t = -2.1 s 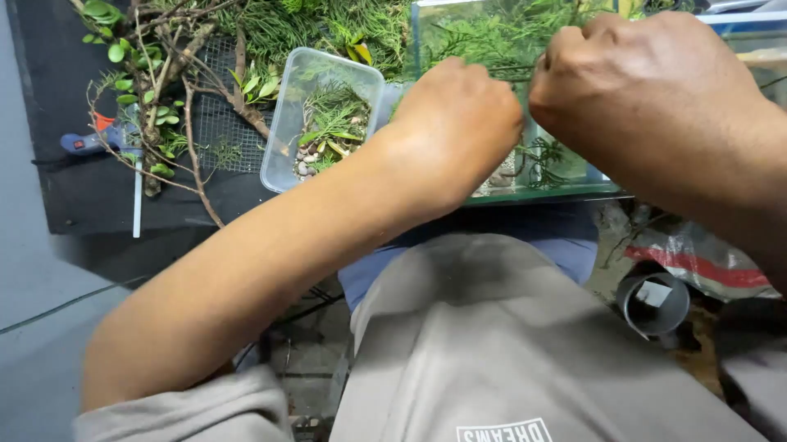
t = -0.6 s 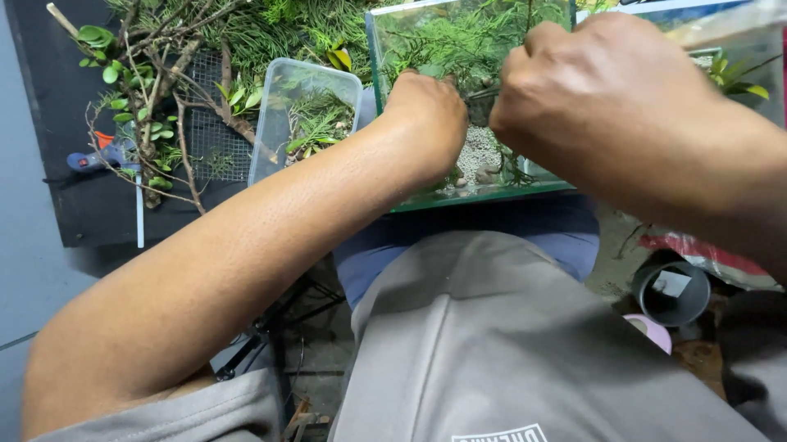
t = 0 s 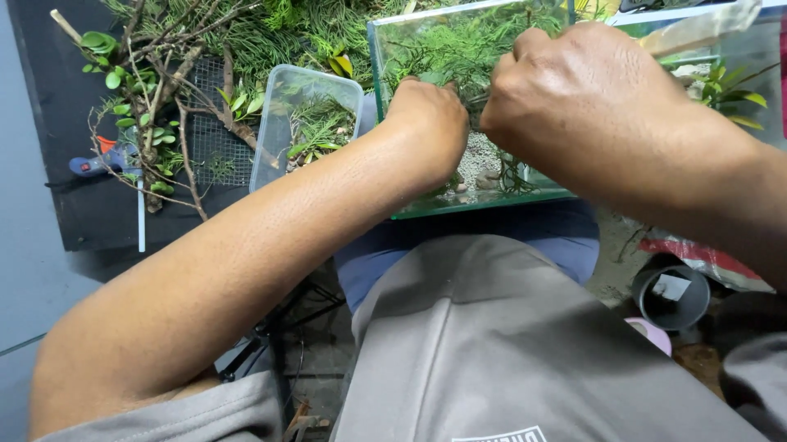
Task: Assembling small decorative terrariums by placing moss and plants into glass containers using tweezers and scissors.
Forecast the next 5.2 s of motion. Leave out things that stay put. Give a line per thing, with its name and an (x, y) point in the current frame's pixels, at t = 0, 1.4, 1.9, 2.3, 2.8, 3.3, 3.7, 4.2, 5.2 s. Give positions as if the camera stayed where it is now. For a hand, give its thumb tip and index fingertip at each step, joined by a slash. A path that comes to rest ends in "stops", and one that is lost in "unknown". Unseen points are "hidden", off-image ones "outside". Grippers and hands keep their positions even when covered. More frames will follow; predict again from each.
long metal tweezers: (658, 43) (647, 32) (652, 45) (646, 34) (646, 37) (701, 61) (682, 58) (622, 35) (614, 30)
left hand: (432, 173)/(460, 109) (429, 174)/(458, 110) (430, 172)/(446, 120) (434, 164)/(446, 119) (429, 168)/(445, 132) (436, 154)/(442, 122) (428, 154)/(437, 119) (432, 152)/(440, 125) (432, 146)/(438, 129)
right hand: (560, 101)/(550, 132) (544, 94)/(543, 127) (550, 100)/(545, 137) (535, 94)/(537, 126) (537, 93)/(538, 121) (564, 118)/(567, 146) (556, 108)/(559, 145) (524, 97)/(519, 121) (517, 94)/(522, 115)

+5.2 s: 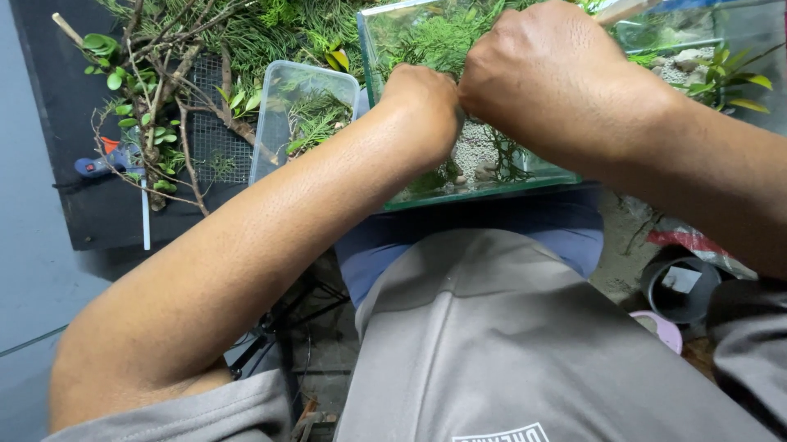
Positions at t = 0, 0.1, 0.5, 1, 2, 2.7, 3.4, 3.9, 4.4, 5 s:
long metal tweezers: (605, 16) (604, 15) (600, 12) (646, 47) (551, 76) (547, 79) (567, 80) (566, 95) (730, 59) (643, 41)
left hand: (427, 140)/(434, 122) (428, 138)/(435, 124) (426, 134)/(435, 130) (430, 143)/(439, 117) (441, 143)/(465, 101) (429, 113)/(430, 131) (439, 148)/(445, 134) (451, 168)/(452, 113) (366, 162)/(387, 169) (332, 183)/(311, 188)
right hand: (509, 84)/(515, 105) (511, 82)/(517, 105) (508, 74)/(516, 102) (530, 100)/(534, 138) (689, 64)/(659, 95) (633, 75)/(630, 89) (674, 70)/(663, 105) (756, 164)/(647, 122) (572, 128)/(583, 149) (527, 97)/(522, 122)

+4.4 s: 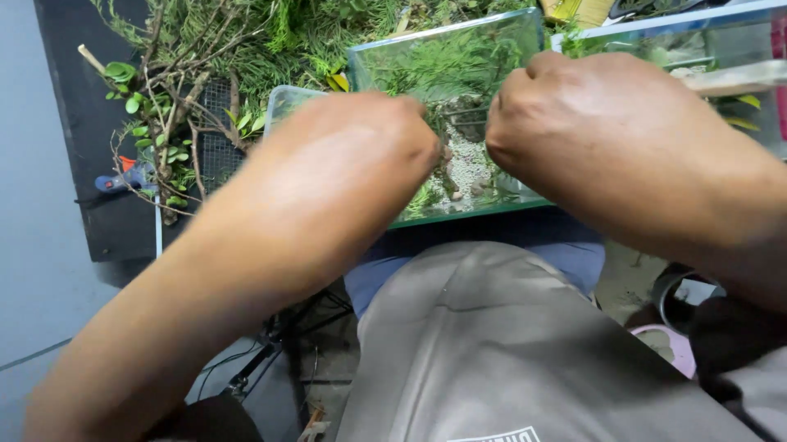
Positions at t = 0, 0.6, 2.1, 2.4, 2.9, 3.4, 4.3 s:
long metal tweezers: (695, 83) (615, 65) (687, 6) (653, 15) outside outside outside
green conifer sprig: hidden hidden (576, 12) outside outside outside outside
left hand: (350, 182)/(371, 189) (316, 203)/(295, 208) (473, 12)/outside outside outside outside outside
right hand: (550, 147)/(560, 168) (510, 117)/(506, 141) (712, 52)/(699, 46) (685, 39)/(657, 3) (702, 7)/outside outside outside

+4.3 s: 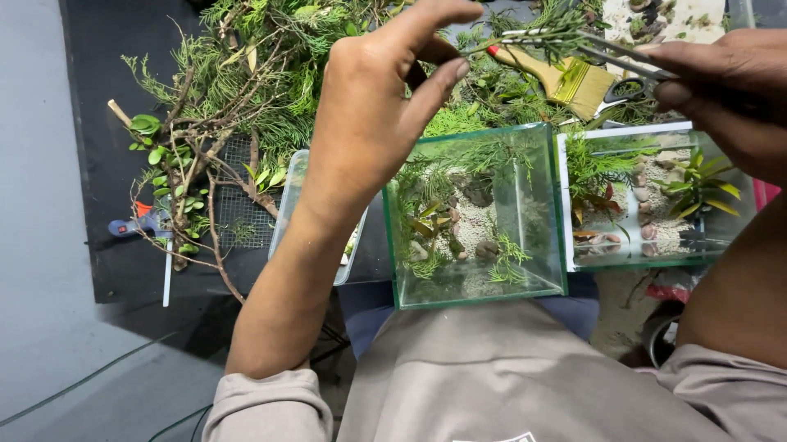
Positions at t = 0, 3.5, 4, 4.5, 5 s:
long metal tweezers: (639, 64) (476, 168) (474, 168) (475, 177) (484, 181)
green conifer sprig: (541, 34) (455, 151) (456, 150) (468, 158) (469, 163)
right hand: (660, 93)/(645, 48) (541, 173)/(539, 203) (549, 176)/(541, 208) (548, 183)/(541, 207) (561, 188)/(560, 211)

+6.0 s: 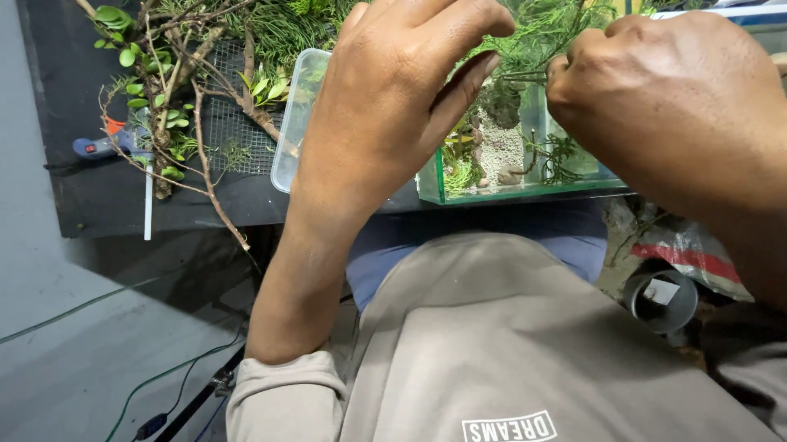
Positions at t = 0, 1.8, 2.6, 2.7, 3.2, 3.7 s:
long metal tweezers: (536, 77) (703, 108) (663, 107) (665, 91) (579, 83) (538, 73)
left hand: (490, 59)/(501, 35) (455, 147)/(454, 156) (458, 147)/(461, 146) (460, 144)/(465, 130) (461, 141)/(462, 147) (460, 147)/(461, 136)
right hand: (630, 78)/(615, 108) (756, 144)/(748, 98) (712, 133)/(698, 74) (711, 103)/(705, 60) (637, 86)/(640, 96) (632, 91)/(620, 124)

